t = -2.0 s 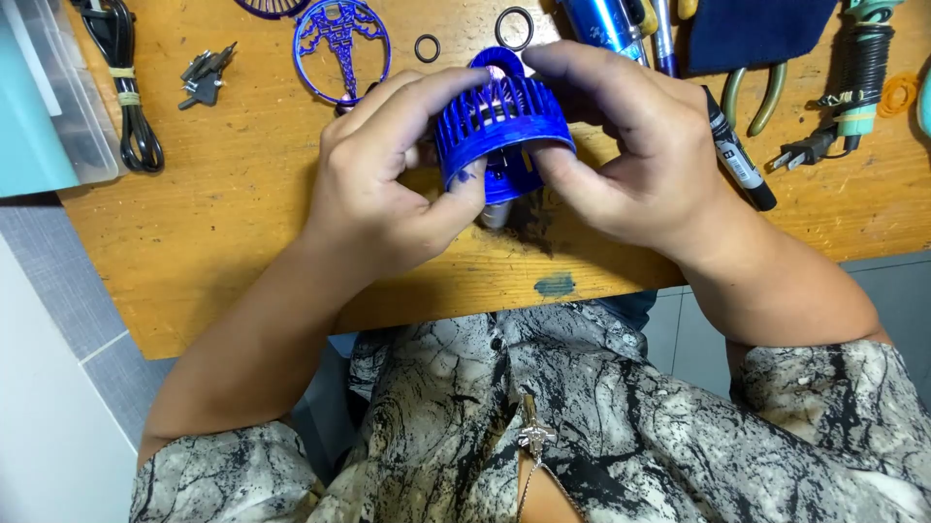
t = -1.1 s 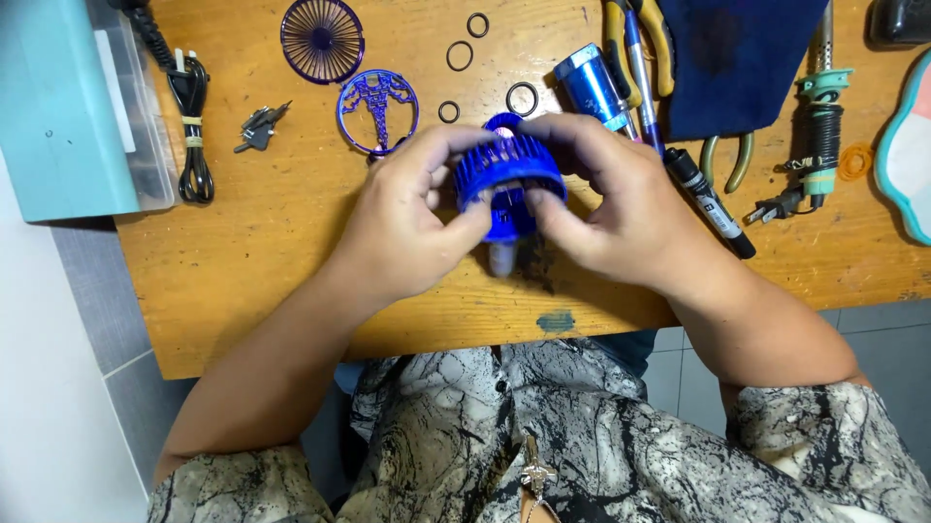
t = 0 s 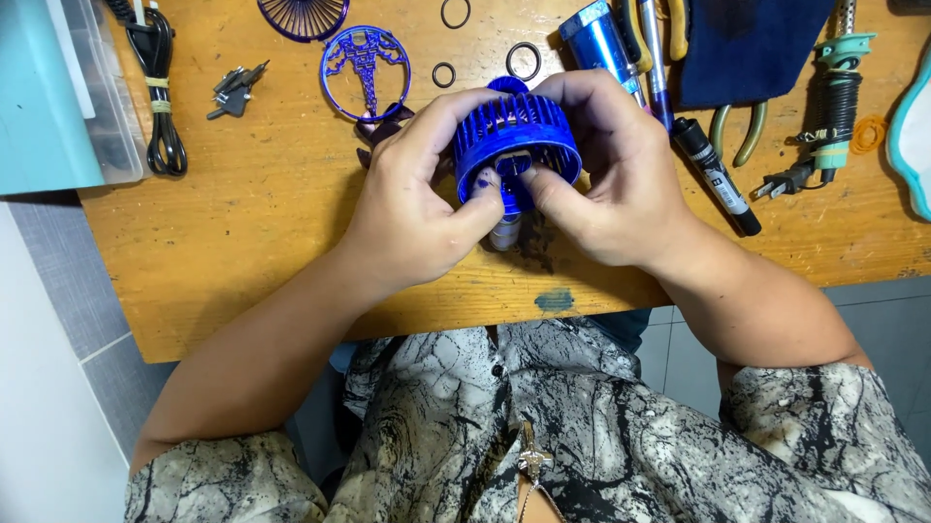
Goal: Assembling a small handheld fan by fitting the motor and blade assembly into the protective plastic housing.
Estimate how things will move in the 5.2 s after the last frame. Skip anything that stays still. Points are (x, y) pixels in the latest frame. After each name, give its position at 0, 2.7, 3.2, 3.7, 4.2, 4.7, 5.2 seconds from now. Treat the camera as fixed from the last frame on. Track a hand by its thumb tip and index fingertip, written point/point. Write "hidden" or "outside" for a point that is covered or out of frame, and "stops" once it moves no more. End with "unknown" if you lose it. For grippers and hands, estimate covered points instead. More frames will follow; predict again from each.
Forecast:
left hand: (484, 182)/(503, 99) (454, 89)/(502, 99) (488, 115)/(524, 108) (499, 146)/(510, 89) (516, 188)/(507, 81) (491, 171)/(489, 71) (486, 178)/(478, 70)
right hand: (533, 171)/(540, 99) (604, 65)/(595, 66) (528, 137)/(526, 120) (530, 144)/(527, 128) (518, 159)/(520, 150) (528, 148)/(521, 118) (511, 158)/(519, 132)

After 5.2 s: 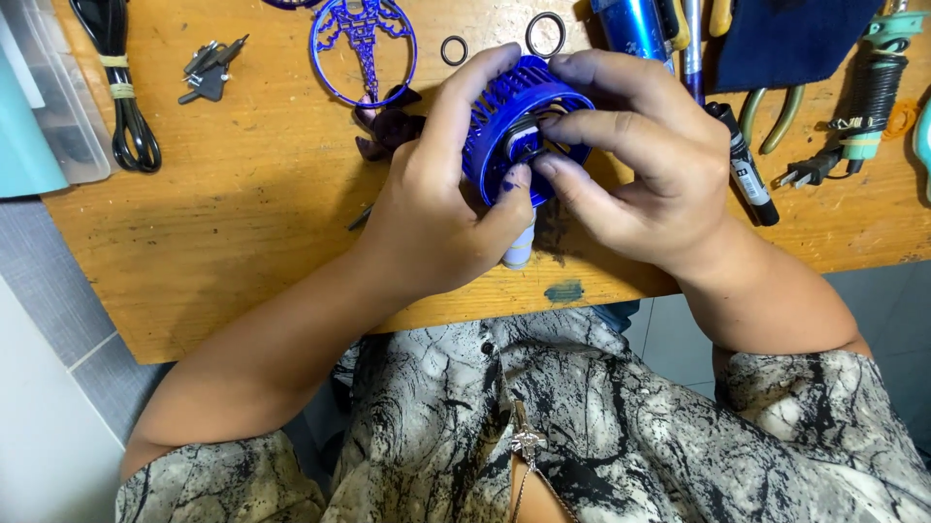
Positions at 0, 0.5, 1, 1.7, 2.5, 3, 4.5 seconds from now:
left hand: (516, 181)/(510, 55) (531, 189)/(510, 61) (518, 184)/(512, 58) (550, 234)/(541, 126) (530, 199)/(528, 103) (525, 191)/(527, 109) (506, 180)/(510, 99)
right hand: (544, 158)/(553, 128) (549, 155)/(556, 143) (550, 157)/(556, 144) (568, 205)/(576, 134) (564, 184)/(584, 115) (564, 176)/(579, 122) (527, 190)/(540, 161)

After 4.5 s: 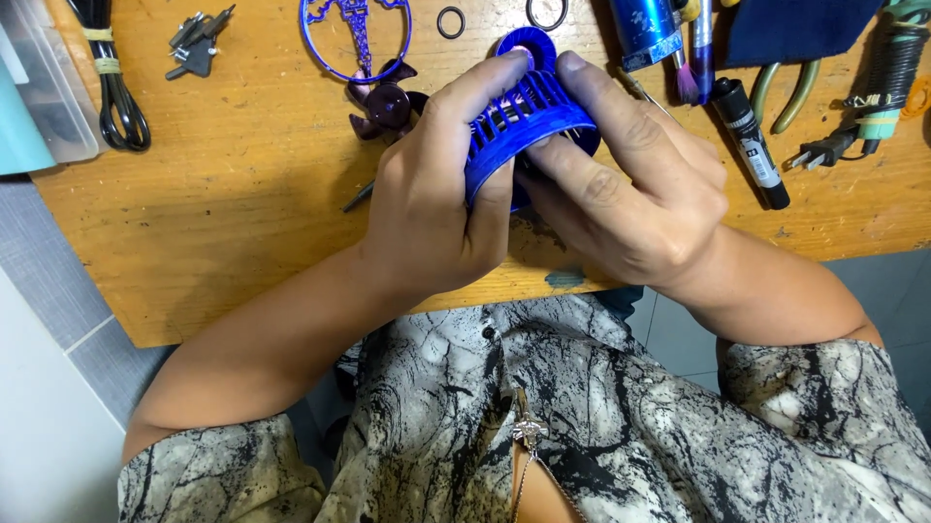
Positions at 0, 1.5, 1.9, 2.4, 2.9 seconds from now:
left hand: (500, 152)/(504, 64) (536, 220)/(522, 80) (538, 139)/(546, 15) (526, 93)/(551, 45) (522, 115)/(559, 74)
right hand: (523, 164)/(536, 132) (526, 194)/(539, 148) (562, 134)/(589, 81) (561, 144)/(549, 94) (540, 127)/(535, 87)

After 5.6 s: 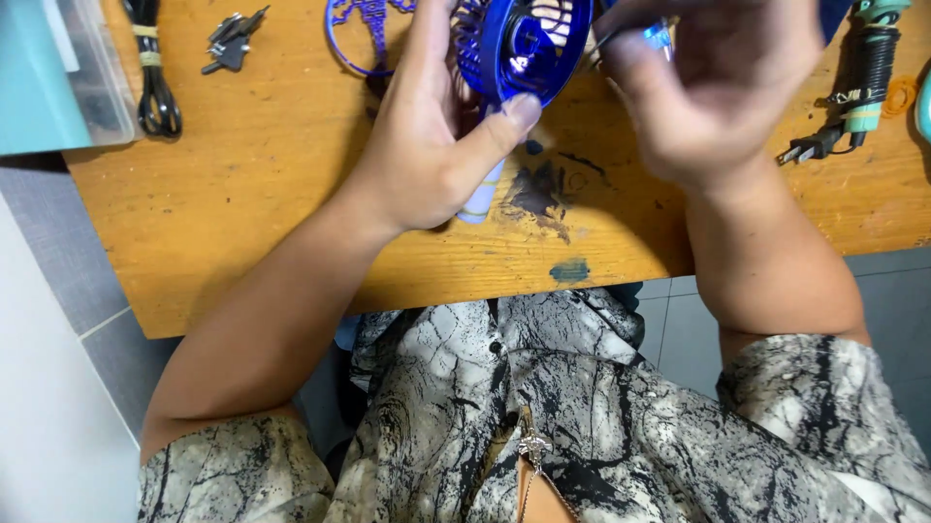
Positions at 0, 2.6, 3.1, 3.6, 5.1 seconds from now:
thick black rubber O-ring: hidden hidden hidden (592, 33) (519, 75)
left hand: (536, 96)/outside outside/(443, 37) outside/(435, 2) (469, 77)/outside (499, 109)/(504, 6)

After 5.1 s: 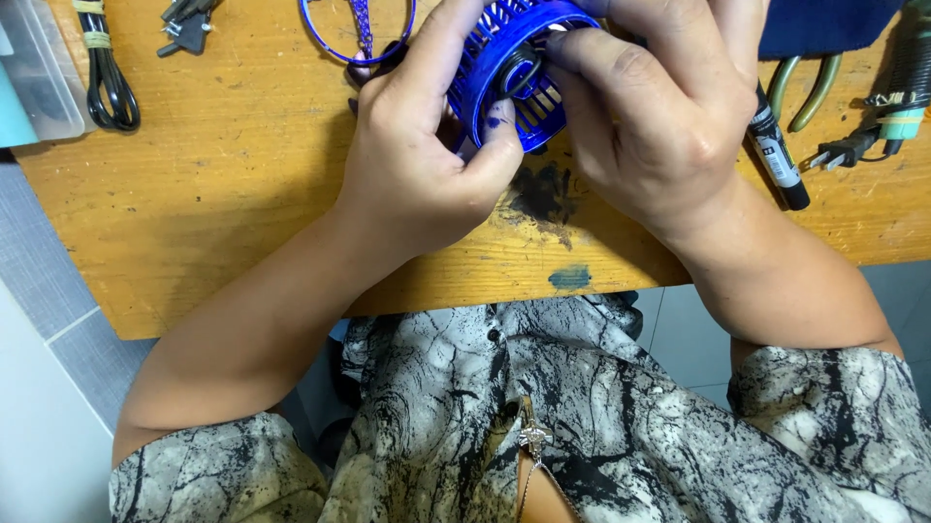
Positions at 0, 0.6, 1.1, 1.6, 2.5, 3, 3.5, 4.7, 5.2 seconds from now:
left hand: (496, 110)/outside (501, 107)/outside (492, 113)/outside (491, 114)/outside (506, 172)/(529, 1) (504, 183)/(552, 77) (536, 185)/(557, 44) (499, 159)/(521, 59) (489, 162)/(506, 71)
right hand: (568, 41)/(571, 41) (569, 55)/(571, 50) (513, 107)/(542, 52) (505, 111)/(524, 55) (526, 88)/(548, 72) (519, 105)/(545, 89) (520, 119)/(559, 90) (544, 99)/(546, 97) (525, 105)/(543, 115)

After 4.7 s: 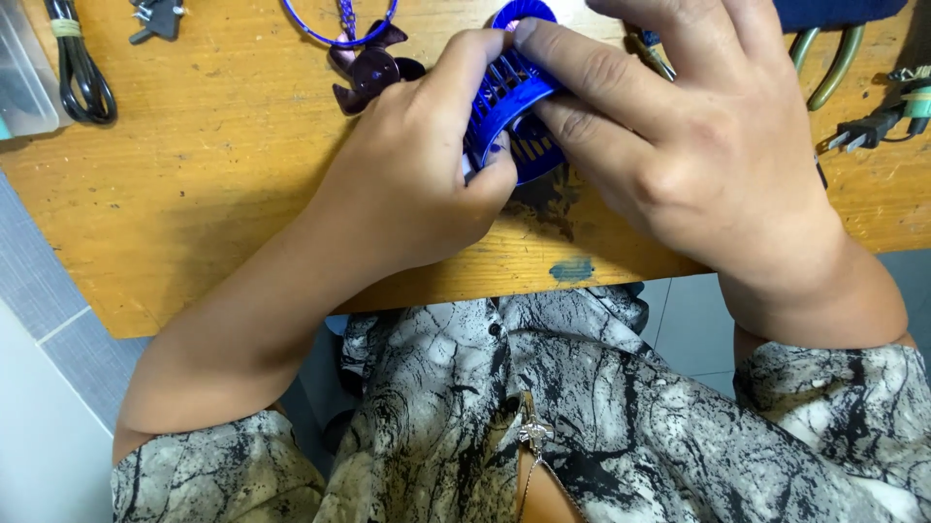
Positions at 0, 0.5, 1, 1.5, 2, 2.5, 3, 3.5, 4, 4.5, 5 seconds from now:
left hand: (493, 151)/(516, 45) (484, 154)/(501, 57) (481, 153)/(493, 78) (484, 149)/(499, 72) (485, 147)/(503, 53) (477, 143)/(509, 64) (497, 159)/(514, 86) (554, 145)/outside (483, 74)/outside (507, 95)/outside (467, 111)/(506, 49)
right hand: (540, 86)/(542, 84) (519, 93)/(539, 103) (514, 94)/(534, 106) (514, 85)/(530, 91) (524, 82)/(548, 94) (520, 95)/(525, 96) (520, 77)/(542, 96) (560, 59)/outside (608, 36)/outside (630, 81)/outside (543, 179)/outside

